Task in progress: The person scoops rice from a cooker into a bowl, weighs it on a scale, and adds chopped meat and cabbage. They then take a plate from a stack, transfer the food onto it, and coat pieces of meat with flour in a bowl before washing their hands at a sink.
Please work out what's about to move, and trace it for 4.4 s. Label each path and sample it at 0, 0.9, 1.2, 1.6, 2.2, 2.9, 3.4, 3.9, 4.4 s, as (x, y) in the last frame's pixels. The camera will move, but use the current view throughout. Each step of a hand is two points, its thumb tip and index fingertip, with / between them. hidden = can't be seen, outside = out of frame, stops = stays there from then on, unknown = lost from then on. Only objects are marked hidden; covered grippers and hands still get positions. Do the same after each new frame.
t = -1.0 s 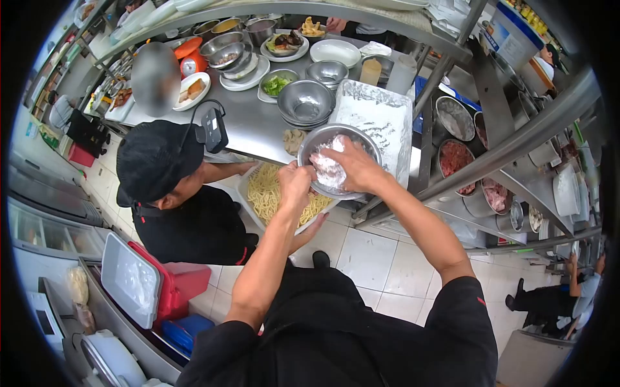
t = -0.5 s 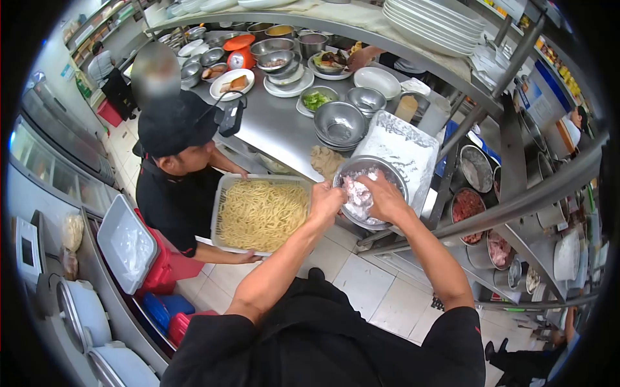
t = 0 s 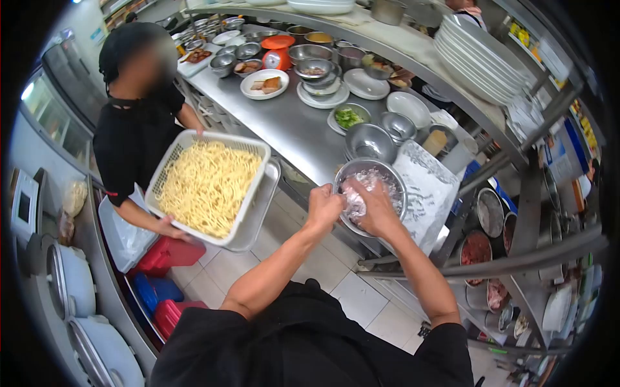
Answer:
steel bowl of floured meat: (370, 196) (222, 111) (209, 91) (166, 97) (159, 73) (136, 74) (156, 47) (182, 32) (189, 30)
left hand: (341, 197)/(343, 193) (209, 121)/(211, 118) (195, 99)/(196, 96) (158, 106)/(157, 104) (151, 80)/(151, 78) (132, 80)/(131, 79) (141, 51)/(142, 53) (123, 108)/(124, 110) (111, 105)/(112, 106)
right hand: (360, 212)/(359, 180) (224, 114)/(221, 99) (210, 101)/(203, 88) (172, 95)/(169, 93) (161, 76)/(154, 74) (138, 66)/(138, 63) (160, 42)/(162, 44) (180, 30)/(181, 32) (164, 42)/(165, 44)

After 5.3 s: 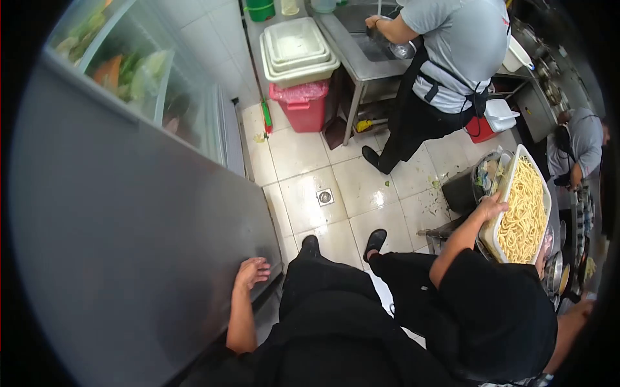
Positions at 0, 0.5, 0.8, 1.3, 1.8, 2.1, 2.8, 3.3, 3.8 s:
left hand: (261, 256)/(265, 256) (310, 101)/(311, 101) (296, 65)/(297, 66) outside outside outside (365, 6)/(369, 10) (366, 7)/(372, 10) (356, 20)/(358, 23)
right hand: (490, 208)/(496, 196) (500, 227)/(497, 215) (372, 139)/(373, 142) (349, 20)/(348, 16) (362, 6)/(359, 4) (367, 3)/(364, 6) (365, 3)/(364, 5) (370, 6)/(368, 10) (355, 19)/(353, 21)

